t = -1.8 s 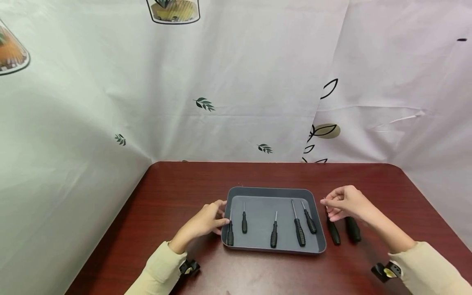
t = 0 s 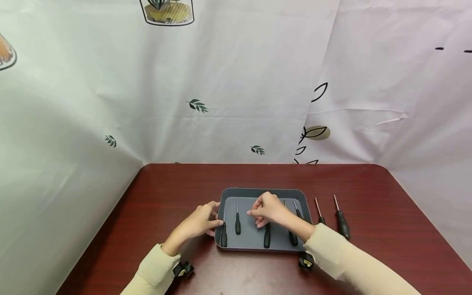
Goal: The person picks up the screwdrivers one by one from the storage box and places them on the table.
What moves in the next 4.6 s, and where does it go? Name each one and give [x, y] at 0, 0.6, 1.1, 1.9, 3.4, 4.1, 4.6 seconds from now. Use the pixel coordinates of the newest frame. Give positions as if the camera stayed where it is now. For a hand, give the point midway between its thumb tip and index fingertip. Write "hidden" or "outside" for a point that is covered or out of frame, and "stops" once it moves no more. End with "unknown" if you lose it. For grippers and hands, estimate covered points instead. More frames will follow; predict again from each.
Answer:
right hand: [246, 216] [239, 218] [235, 219] [232, 223] [234, 224] [235, 223] [234, 218]

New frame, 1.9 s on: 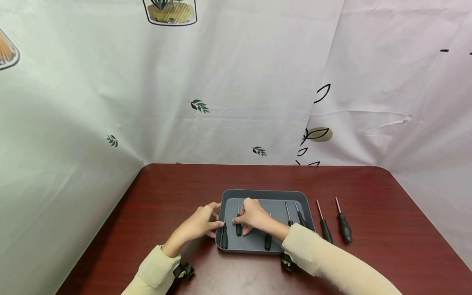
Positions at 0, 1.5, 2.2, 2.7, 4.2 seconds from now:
right hand: [233, 224] [235, 226] [236, 225] [235, 219] [242, 218]

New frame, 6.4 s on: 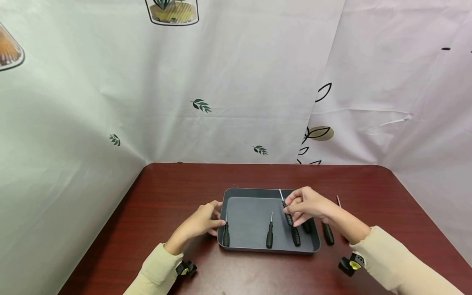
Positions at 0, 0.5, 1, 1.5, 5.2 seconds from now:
small black-handled screwdriver: [287, 211] [303, 213] [319, 215] [333, 218] [364, 221]
right hand: [284, 211] [298, 213] [316, 215] [331, 218] [367, 220]

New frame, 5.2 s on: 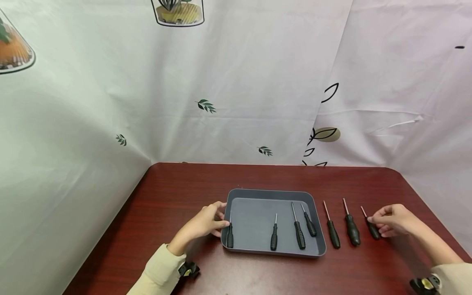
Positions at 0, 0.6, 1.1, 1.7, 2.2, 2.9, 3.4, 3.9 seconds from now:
right hand: [374, 224] [365, 213] [348, 204] [321, 202] [296, 204] [264, 219] [246, 227] [234, 232]

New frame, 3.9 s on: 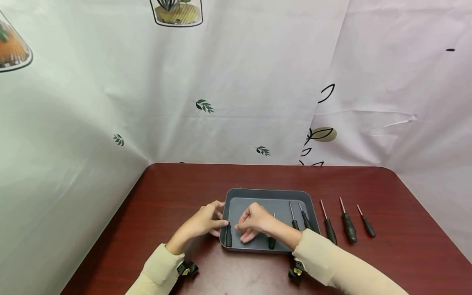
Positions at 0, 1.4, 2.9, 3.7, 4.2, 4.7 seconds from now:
small black-handled screwdriver: [229, 231] [229, 231] [229, 231] [233, 231] [236, 227] [248, 218]
right hand: [233, 232] [224, 235] [226, 235] [229, 232] [232, 228] [243, 218]

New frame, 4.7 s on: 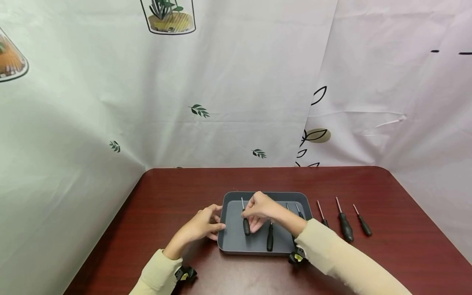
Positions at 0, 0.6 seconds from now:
small black-handled screwdriver: [246, 220] [268, 217]
right hand: [240, 221] [264, 216]

